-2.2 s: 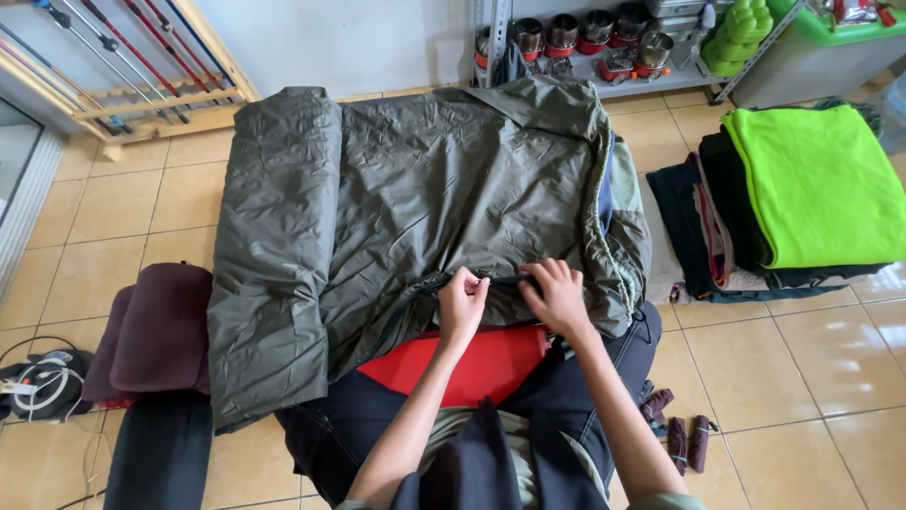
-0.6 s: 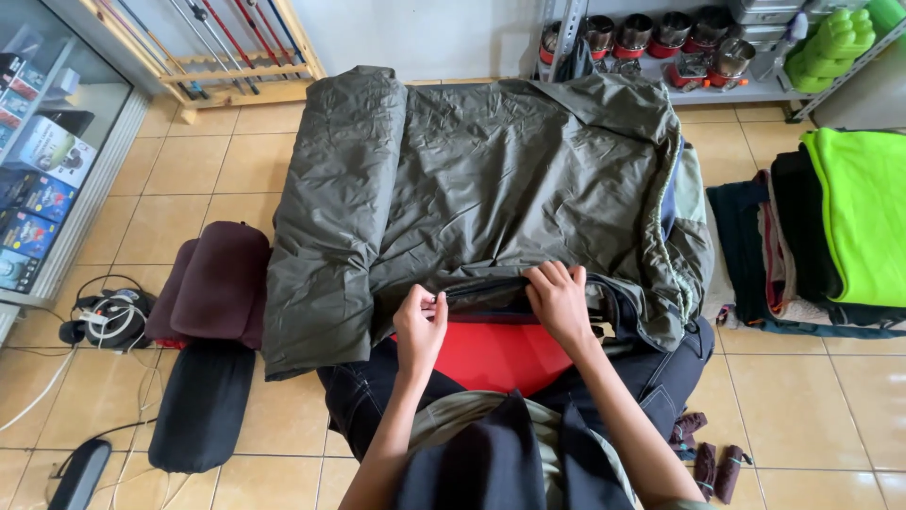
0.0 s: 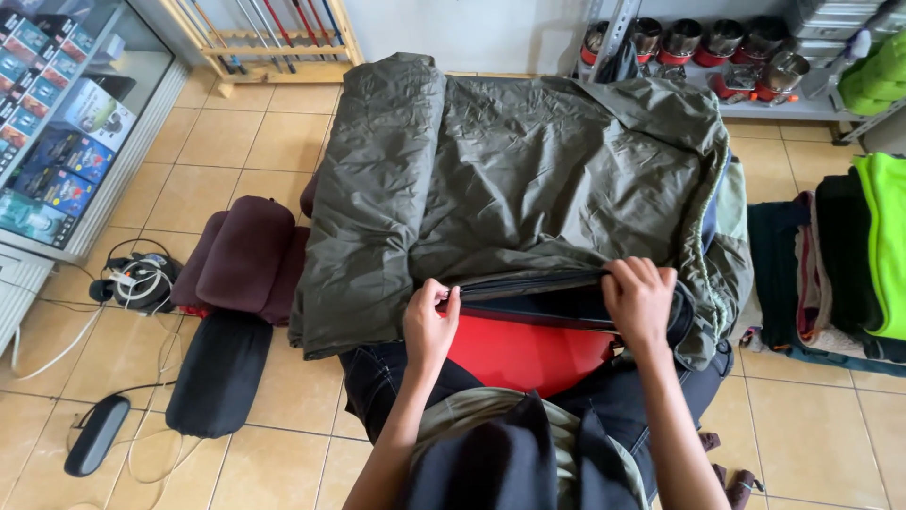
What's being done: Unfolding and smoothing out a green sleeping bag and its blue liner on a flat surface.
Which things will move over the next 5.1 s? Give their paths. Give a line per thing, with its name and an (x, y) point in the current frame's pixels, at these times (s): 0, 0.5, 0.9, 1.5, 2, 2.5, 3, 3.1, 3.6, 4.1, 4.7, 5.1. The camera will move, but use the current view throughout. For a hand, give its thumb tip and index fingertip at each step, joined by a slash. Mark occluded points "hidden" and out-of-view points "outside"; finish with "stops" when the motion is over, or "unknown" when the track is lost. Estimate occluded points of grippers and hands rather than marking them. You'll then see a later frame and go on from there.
olive green sleeping bag with blue lining: (512, 210) (508, 206) (512, 208) (505, 209) (515, 210) (521, 196) (535, 205) stops
left hand: (454, 290)/(445, 298) (471, 295)/(461, 301) (467, 295)/(458, 302) (448, 318)/(437, 322) (357, 311)/(347, 320) (409, 268)/(407, 220) (380, 283)/(378, 281) (376, 276)/(372, 271) (395, 253)/(383, 242) (427, 275)/(430, 257) (473, 330)/(460, 311) (476, 327)/(462, 310)
right hand: (608, 272)/(607, 275) (577, 314)/(573, 281) (514, 296)/(501, 288) (523, 324)/(513, 308) (406, 366)/(400, 298) (497, 101)/(496, 86) (616, 214)/(638, 229) (605, 240)/(638, 222) (475, 312)/(474, 309) (486, 319)/(474, 293) (476, 314)/(470, 302) (474, 315)/(473, 305)

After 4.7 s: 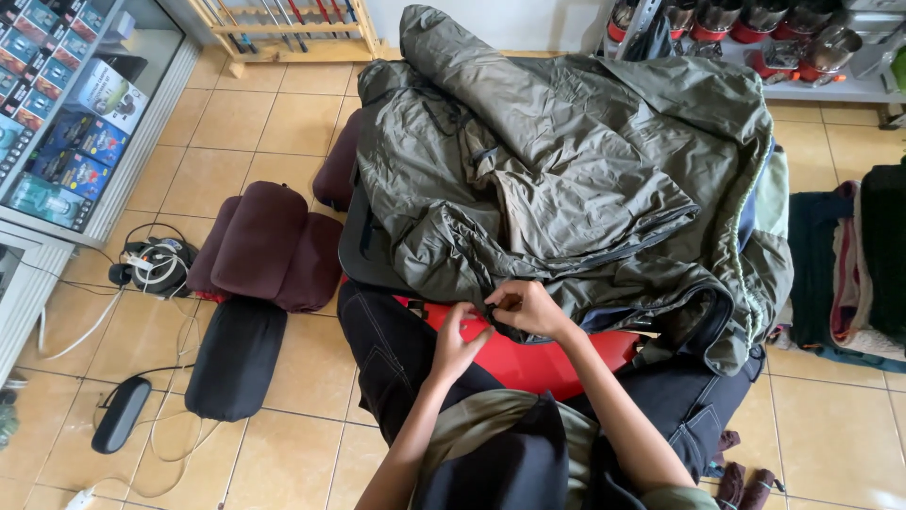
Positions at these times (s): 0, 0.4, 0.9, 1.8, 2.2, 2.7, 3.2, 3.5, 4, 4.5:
left hand: (492, 330)/(478, 310) (495, 327)/(481, 309) (483, 316)/(477, 321) (488, 349)/(477, 357) (472, 290)/(459, 290) (466, 314)/(457, 322) (458, 338)/(455, 341) (485, 310)/(471, 290) (463, 265)/(461, 260) (446, 275)/(452, 272)
right hand: (495, 315)/(489, 302) (493, 315)/(493, 305) (470, 296)/(469, 295) (481, 266)/(483, 258) (467, 285)/(464, 276) (466, 272)/(464, 265) (482, 244)/(483, 238) (487, 241)/(491, 236) (476, 248)/(480, 246) (492, 243)/(496, 240)

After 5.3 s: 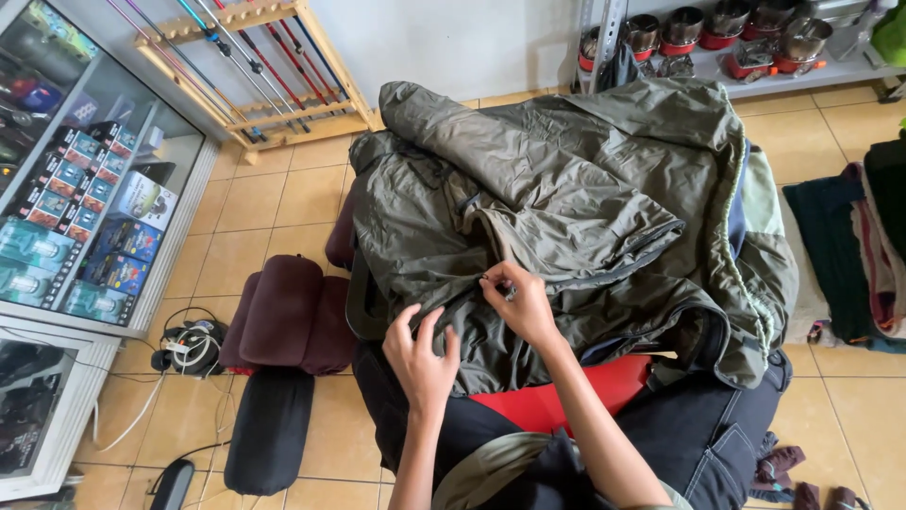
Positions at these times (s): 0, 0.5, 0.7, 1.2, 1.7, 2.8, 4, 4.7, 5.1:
olive green sleeping bag with blue lining: (549, 234) (552, 234) (552, 235) (556, 233) (550, 239) (550, 235) (534, 246) (531, 247) (524, 249)
left hand: (444, 328)/(441, 311) (465, 304)/(467, 297) (461, 305)/(463, 299) (440, 309)/(445, 301) (504, 277)/(505, 272) (403, 315)/(413, 313) (547, 310)/(551, 309) (544, 347)/(543, 358) (531, 381)/(533, 384)
right hand: (483, 282)/(485, 282) (502, 277)/(507, 272) (519, 269)/(522, 266) (529, 259)/(535, 266) (525, 265)/(529, 266) (583, 246)/(587, 250) (570, 258)/(574, 251) (568, 255)/(571, 250) (586, 246)/(592, 248)

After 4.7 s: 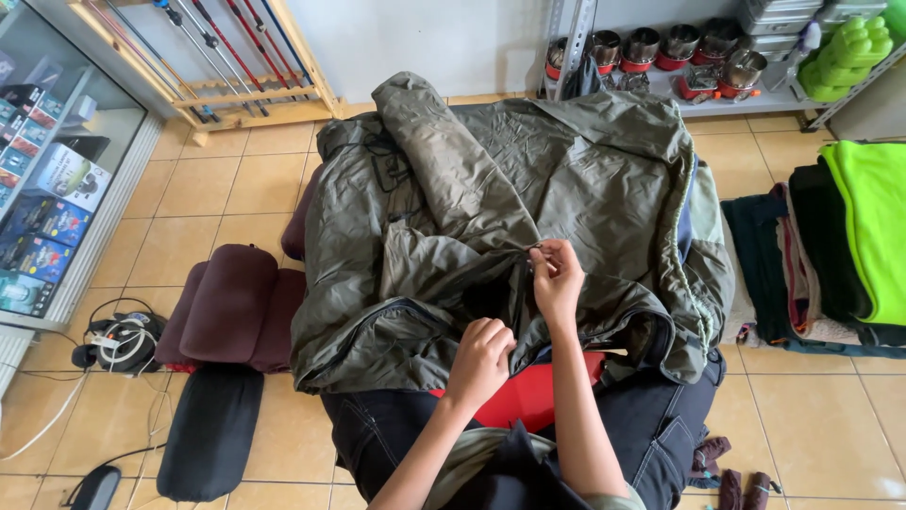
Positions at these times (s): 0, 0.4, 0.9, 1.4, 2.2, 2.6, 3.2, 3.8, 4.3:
olive green sleeping bag with blue lining: (501, 241) (495, 242) (487, 244) (478, 244) (479, 246) (490, 249) (502, 240) stops
left hand: (511, 339)/(509, 350) (497, 372)/(499, 375) (433, 280)/(428, 298) (543, 219)/(555, 209) (540, 326)/(527, 325) (471, 298)/(468, 293) (436, 316)/(420, 299) (444, 331)/(442, 330) (444, 337)/(443, 324)
right hand: (536, 250)/(540, 246) (554, 242)/(560, 244) (548, 244)/(553, 242) (558, 289)/(562, 286) (518, 296)/(524, 291) (510, 258)/(514, 253) (449, 283)/(449, 282) (464, 270)/(463, 267) (470, 270)/(474, 271)

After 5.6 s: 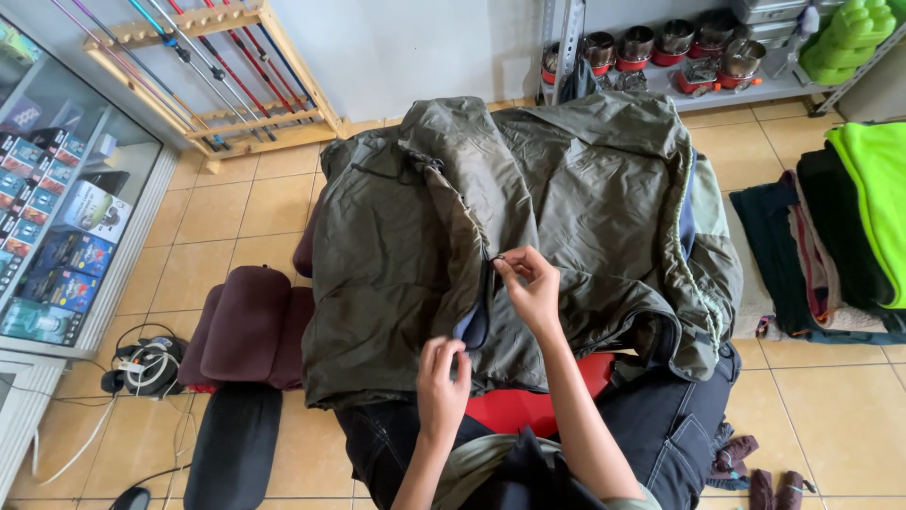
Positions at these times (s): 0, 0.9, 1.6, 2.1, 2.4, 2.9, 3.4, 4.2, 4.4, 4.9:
olive green sleeping bag with blue lining: (503, 246) (498, 248) (504, 247) (494, 253) (491, 255) (492, 254) (492, 254) (495, 254) (493, 253) (487, 257)
left hand: (459, 351)/(463, 349) (485, 314)/(487, 304) (439, 388)/(435, 389) (491, 291)/(479, 291) (495, 301)/(487, 304) (376, 326)/(370, 330) (437, 281)/(434, 277) (382, 287)/(380, 287) (368, 300)/(347, 293) (499, 223)/(498, 225)
right hand: (499, 260)/(502, 265) (494, 267)/(496, 264) (534, 251)/(542, 255) (512, 311)/(512, 302) (519, 322)/(519, 315) (531, 314)/(534, 311) (532, 316)/(536, 312) (559, 322)/(564, 319) (557, 324)/(563, 322) (540, 334)/(542, 330)

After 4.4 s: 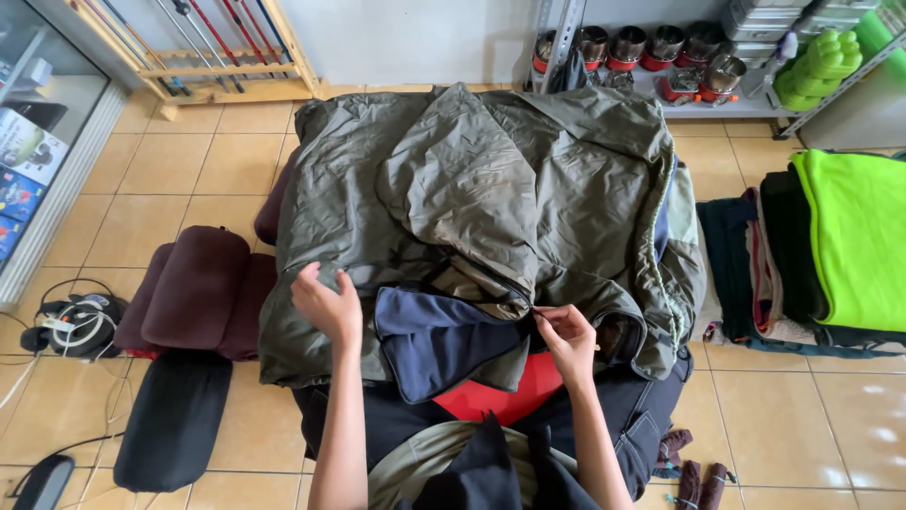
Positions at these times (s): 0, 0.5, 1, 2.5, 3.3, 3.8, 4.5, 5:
olive green sleeping bag with blue lining: (476, 238) (469, 241) (469, 247) (475, 247) (505, 249) (503, 246) (514, 238) (481, 238)
left hand: (339, 275)/(316, 266) (483, 208)/(481, 210) (523, 270)/(526, 259) (486, 322)/(491, 313) (427, 311)/(428, 296) (487, 287)/(488, 282) (482, 290)/(464, 277) (473, 274)/(471, 266)
right hand: (533, 316)/(539, 314) (516, 325)/(518, 320) (517, 322)/(522, 319) (528, 261)/(531, 260) (522, 252)/(526, 256) (514, 254)/(519, 251) (505, 253)/(511, 250) (500, 254)/(504, 251)

